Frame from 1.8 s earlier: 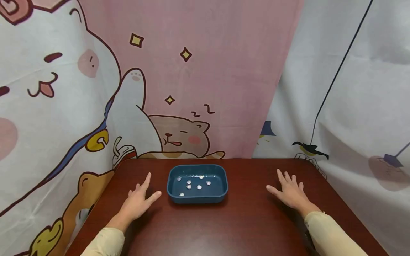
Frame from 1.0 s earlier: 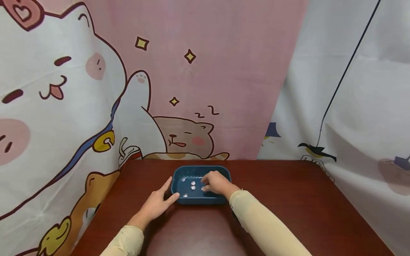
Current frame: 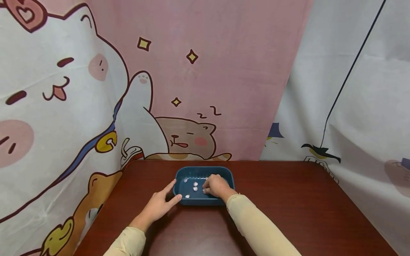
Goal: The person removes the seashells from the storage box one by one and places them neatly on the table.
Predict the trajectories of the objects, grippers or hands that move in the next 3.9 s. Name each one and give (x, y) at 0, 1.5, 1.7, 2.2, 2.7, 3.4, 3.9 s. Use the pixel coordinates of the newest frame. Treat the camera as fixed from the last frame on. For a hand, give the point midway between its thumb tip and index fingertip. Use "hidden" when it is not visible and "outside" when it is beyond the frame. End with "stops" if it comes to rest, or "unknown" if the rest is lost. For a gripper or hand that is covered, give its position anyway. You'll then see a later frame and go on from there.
small white seashell: (205, 190) hidden hidden hidden (208, 176) (236, 167) (244, 175)
right hand: (207, 191) (208, 192) (208, 192) (207, 192) (211, 177) (239, 169) (248, 177)

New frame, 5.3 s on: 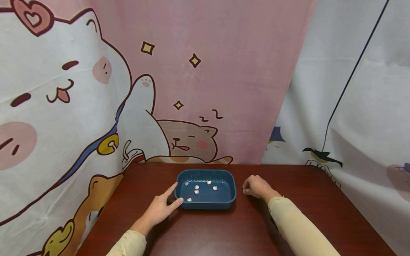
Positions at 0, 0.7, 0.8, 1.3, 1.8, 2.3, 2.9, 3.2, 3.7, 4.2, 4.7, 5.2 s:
small pinkish-white seashell: (215, 188) (215, 188) (215, 188) (215, 188) (215, 188) (215, 188) (215, 188) (215, 188) (215, 189) (214, 189) (208, 190) (206, 190)
right hand: (249, 193) (248, 192) (248, 192) (248, 193) (245, 182) (214, 182) (222, 190) (222, 192) (221, 190) (218, 189) (212, 191) (211, 191)

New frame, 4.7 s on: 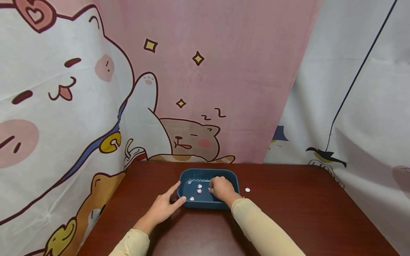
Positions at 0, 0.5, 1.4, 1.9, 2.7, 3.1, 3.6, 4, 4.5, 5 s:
small pinkish-white seashell: (210, 189) (208, 190) (227, 181) (237, 176) (257, 190) (253, 190) stops
right hand: (214, 190) (213, 190) (214, 189) (242, 178) (262, 192) (258, 192) (255, 193) (256, 192) (256, 193) (224, 180)

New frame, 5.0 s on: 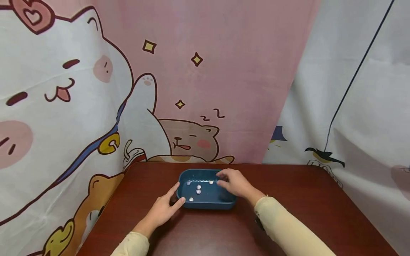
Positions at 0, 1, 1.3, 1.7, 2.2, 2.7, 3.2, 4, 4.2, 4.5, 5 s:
small purple seashell: hidden hidden hidden hidden hidden (205, 196) (203, 196) hidden hidden hidden (225, 175)
right hand: (223, 181) (207, 196) (207, 195) (209, 196) (209, 198) (209, 195) (205, 196) (204, 199) (206, 200) (206, 196) (229, 176)

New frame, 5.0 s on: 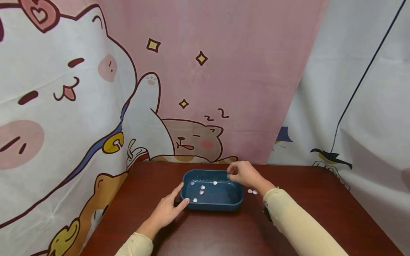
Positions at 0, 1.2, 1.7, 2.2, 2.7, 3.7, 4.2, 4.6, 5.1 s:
small purple seashell: (229, 176) (262, 193) stops
right hand: (233, 177) (267, 197) (265, 195) (265, 195) (264, 190) (207, 198) (206, 198) (198, 195) (201, 194)

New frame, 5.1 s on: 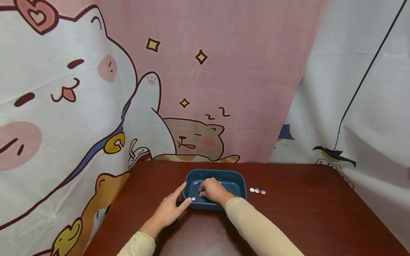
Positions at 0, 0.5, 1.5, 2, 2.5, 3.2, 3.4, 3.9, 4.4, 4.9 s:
small pale lilac seashell: (201, 194) (202, 194) (231, 182) (247, 176) (268, 188) (270, 195) stops
right hand: (203, 193) (204, 194) (211, 185) (251, 175) (272, 190) (274, 198) stops

